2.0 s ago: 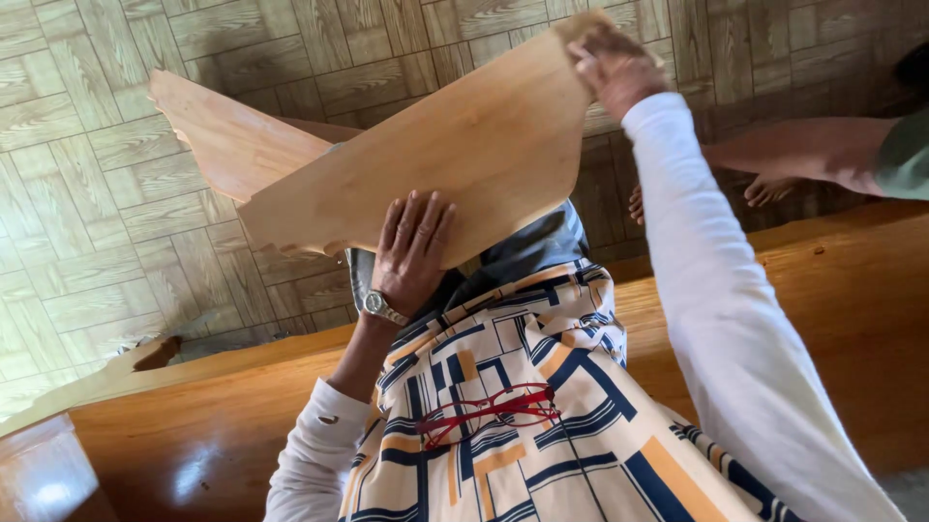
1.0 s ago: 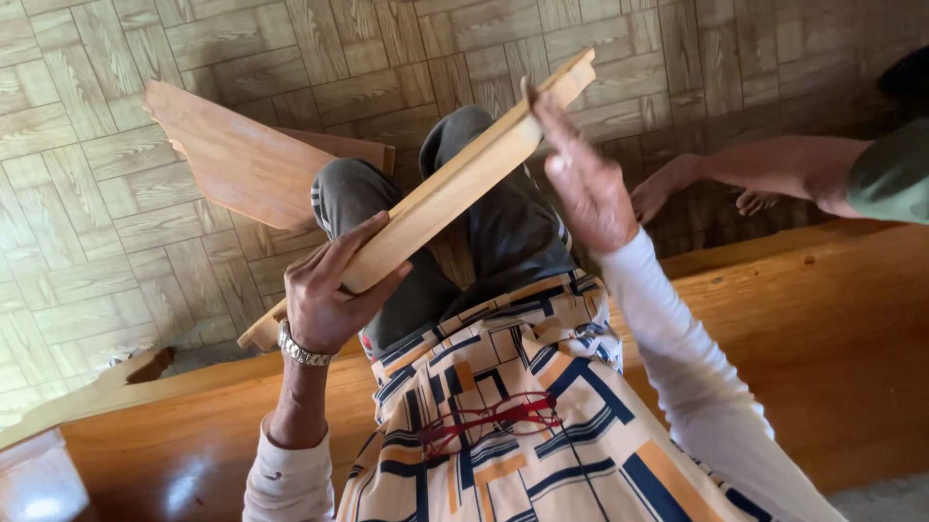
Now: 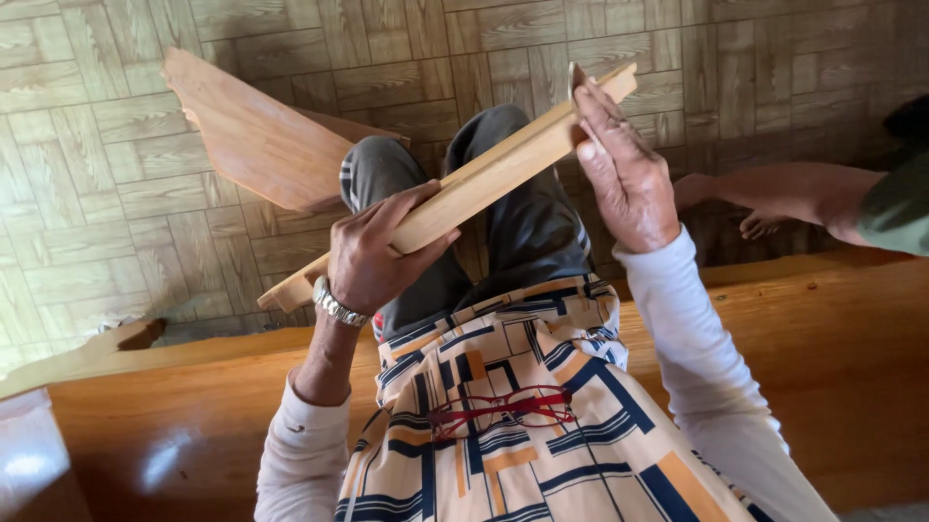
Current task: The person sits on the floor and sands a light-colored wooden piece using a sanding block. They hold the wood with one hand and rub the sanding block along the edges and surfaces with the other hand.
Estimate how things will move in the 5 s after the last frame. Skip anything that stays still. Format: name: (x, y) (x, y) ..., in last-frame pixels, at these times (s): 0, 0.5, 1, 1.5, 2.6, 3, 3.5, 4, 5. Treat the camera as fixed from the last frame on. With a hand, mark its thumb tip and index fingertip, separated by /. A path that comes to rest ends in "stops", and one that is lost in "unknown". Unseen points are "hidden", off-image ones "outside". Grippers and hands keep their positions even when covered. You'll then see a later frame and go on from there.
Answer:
light-colored shaped wooden board: (462, 188) (455, 192) (445, 201) (452, 200) (455, 200) (466, 188) (466, 188) (459, 206) (459, 205)
reddish sandpaper sanding block: (576, 84) (502, 131) (458, 151) (582, 103) (586, 114) (439, 254) (434, 246) (488, 209) (568, 158)
left hand: (456, 233)/(435, 191) (455, 228)/(432, 190) (442, 228)/(416, 194) (438, 240)/(416, 207) (439, 244)/(418, 209) (420, 231)/(412, 220) (451, 247)/(425, 227) (456, 252)/(434, 218) (458, 251)/(425, 221)
right hand: (579, 151)/(580, 99) (506, 175)/(505, 142) (488, 189)/(457, 159) (599, 122)/(562, 87) (586, 157)/(560, 131) (459, 260)/(428, 234) (484, 262)/(423, 235) (534, 218)/(492, 201) (599, 185)/(562, 163)

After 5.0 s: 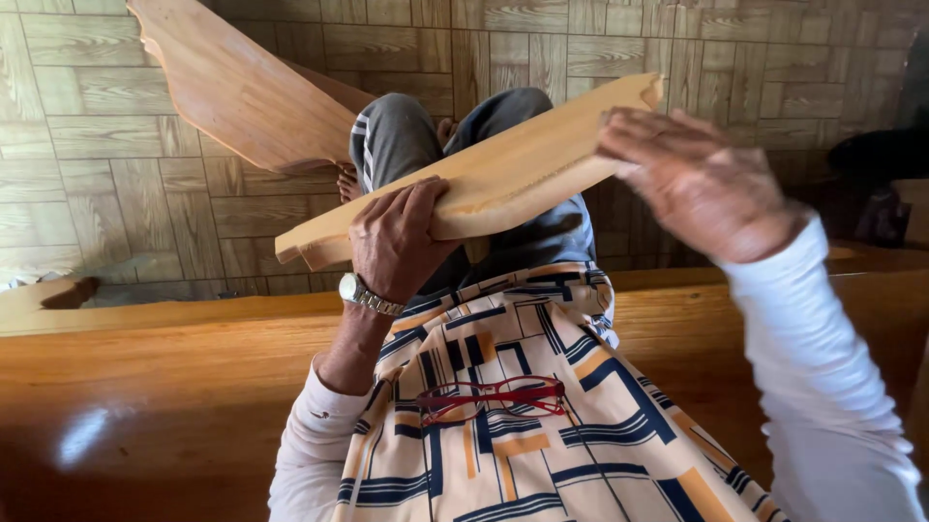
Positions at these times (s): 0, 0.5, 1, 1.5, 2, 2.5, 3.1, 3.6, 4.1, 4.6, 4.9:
reddish sandpaper sanding block: (617, 133) (623, 124) (624, 114) (635, 101) (651, 110) (620, 153) (552, 225) (552, 233) (546, 236) (555, 204) (618, 166)
left hand: (474, 223)/(444, 188) (459, 216)/(441, 187) (470, 219)/(440, 182) (469, 222)/(442, 184) (465, 219)/(442, 182) (474, 218)/(446, 185) (480, 224)/(451, 189) (491, 236)/(456, 189) (484, 229)/(461, 194) (480, 228)/(456, 187) (488, 233)/(462, 189)
right hand: (644, 165)/(611, 138) (623, 164)/(603, 131) (631, 156)/(611, 122) (676, 96)/(643, 65) (651, 145)/(667, 93) (640, 174)/(614, 124) (587, 225)/(538, 189) (595, 234)/(533, 199) (596, 226)/(528, 203) (592, 206)/(549, 180) (626, 179)/(594, 150)

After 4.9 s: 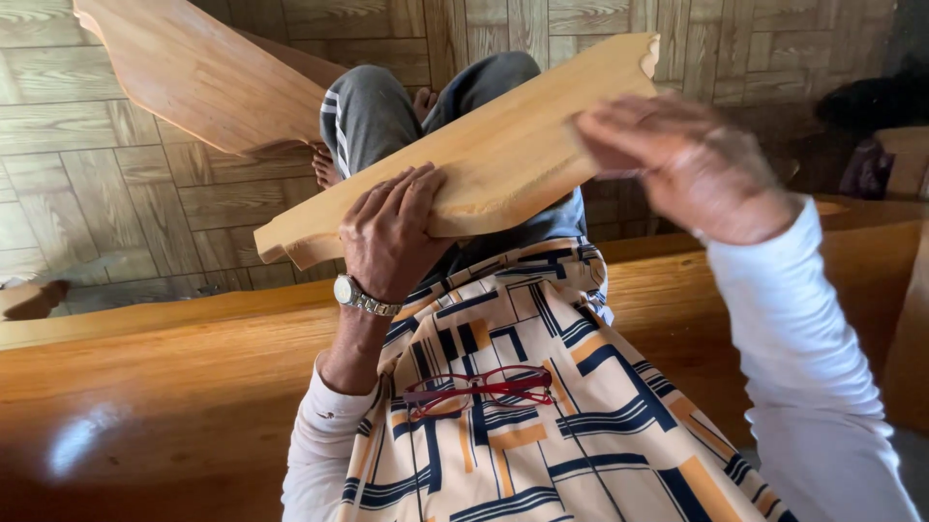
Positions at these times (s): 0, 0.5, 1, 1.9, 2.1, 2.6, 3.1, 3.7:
light-colored shaped wooden board: (476, 157) (483, 163) (479, 158) (464, 167) (492, 139) (465, 146) (474, 156) (446, 169)
reddish sandpaper sanding block: (610, 142) (591, 169) (535, 210) (535, 172) (467, 220) (510, 183) (585, 125) (512, 178)
left hand: (472, 219)/(441, 173) (468, 216)/(451, 174) (472, 207)/(451, 170) (438, 208)/(435, 181) (430, 219)/(433, 194) (448, 206)/(436, 173) (462, 219)/(444, 169) (408, 224)/(361, 194)
right hand: (619, 155)/(583, 126) (630, 171)/(568, 137) (576, 196)/(518, 168) (529, 247)/(505, 139) (477, 292)/(442, 177) (510, 230)/(487, 146) (563, 196)/(573, 97) (491, 230)/(486, 142)

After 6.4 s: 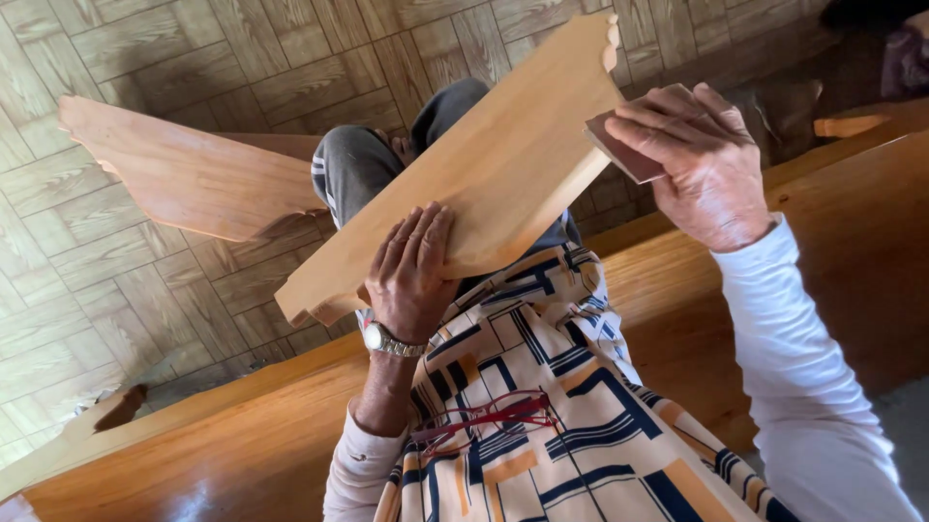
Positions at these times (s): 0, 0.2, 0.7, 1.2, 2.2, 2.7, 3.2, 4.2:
light-colored shaped wooden board: (472, 174) (476, 171) (475, 181) (470, 187) (458, 175) (451, 175) (439, 169) (409, 173)
reddish sandpaper sanding block: (639, 138) (550, 242) (540, 257) (547, 260) (670, 61) (537, 175) (476, 207) (452, 153)
left hand: (438, 242)/(446, 210) (455, 242)/(449, 213) (456, 248)/(454, 220) (450, 256)/(458, 227) (418, 231)/(386, 179) (434, 233)/(375, 178) (413, 224)/(363, 169) (423, 202)/(365, 142)
right hand: (652, 164)/(606, 122) (541, 249)/(525, 221) (547, 259)/(520, 223) (544, 260)/(525, 233) (704, 73)/(648, 38) (505, 190)/(512, 193) (464, 226)/(446, 202) (461, 156)/(437, 128)

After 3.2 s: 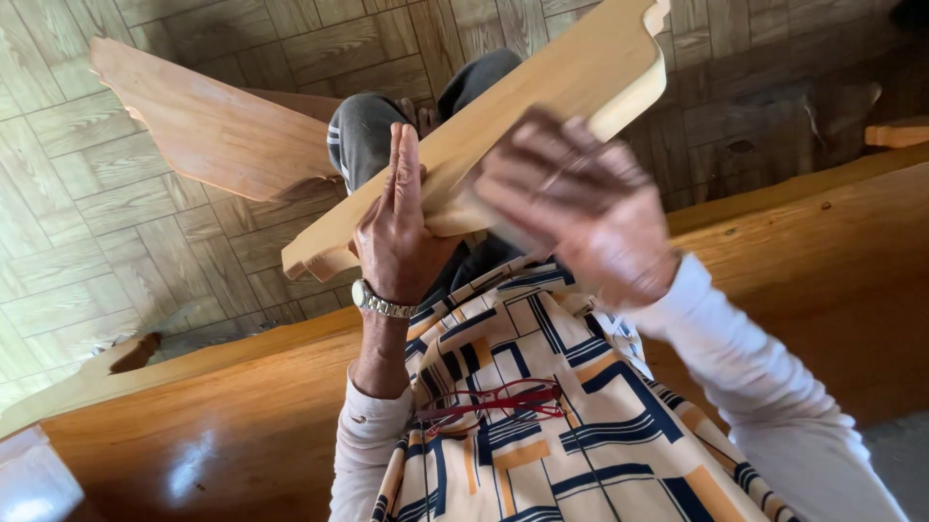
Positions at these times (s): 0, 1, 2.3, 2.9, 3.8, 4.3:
light-colored shaped wooden board: (482, 142) (450, 144) (455, 129) (477, 128) (409, 174) (439, 172)
reddish sandpaper sanding block: (520, 186) (501, 126) (560, 18) (582, 0) (444, 103) outside
left hand: (448, 197)/(404, 135) (461, 176)/(410, 106) (395, 213)/(361, 192) (395, 251)/(359, 218) (376, 316)/(330, 304) (401, 322)/(347, 308)
right hand: (503, 205)/(491, 177) (508, 130)/(490, 96) (573, 15)/outside outside (462, 88)/(410, 61) outside

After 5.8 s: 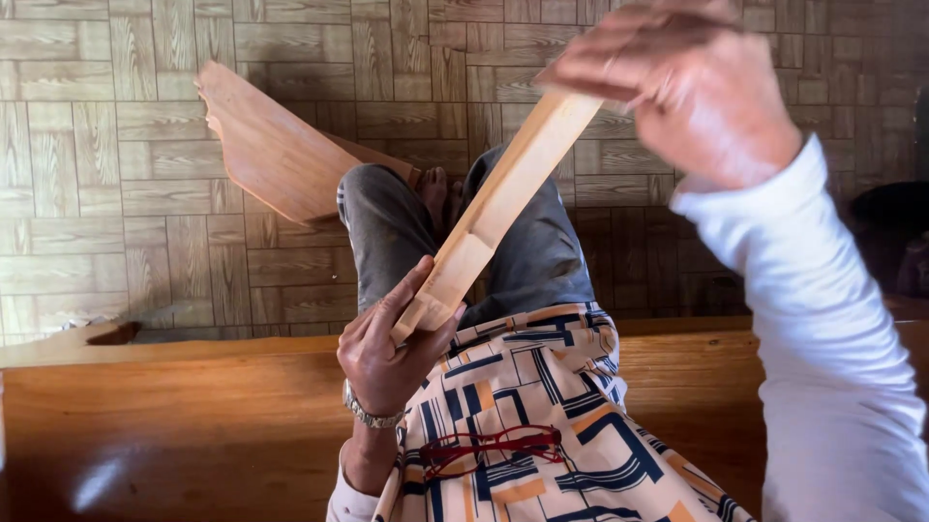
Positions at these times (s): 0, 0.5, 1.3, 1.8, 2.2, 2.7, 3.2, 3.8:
light-colored shaped wooden board: (508, 188) (499, 199) (495, 199) (499, 193) (508, 191) (517, 181) (512, 179) (493, 205)
reddish sandpaper sanding block: (595, 75) (563, 110) (576, 118) (508, 179) (598, 110) (529, 221) (512, 226) (514, 183)
right hand: (625, 74)/(539, 82) (562, 117)/(513, 125) (547, 131)/(528, 123) (513, 195)/(459, 181) (611, 80)/(586, 70) (500, 229)/(483, 217) (498, 238)/(461, 222) (485, 210)/(456, 189)

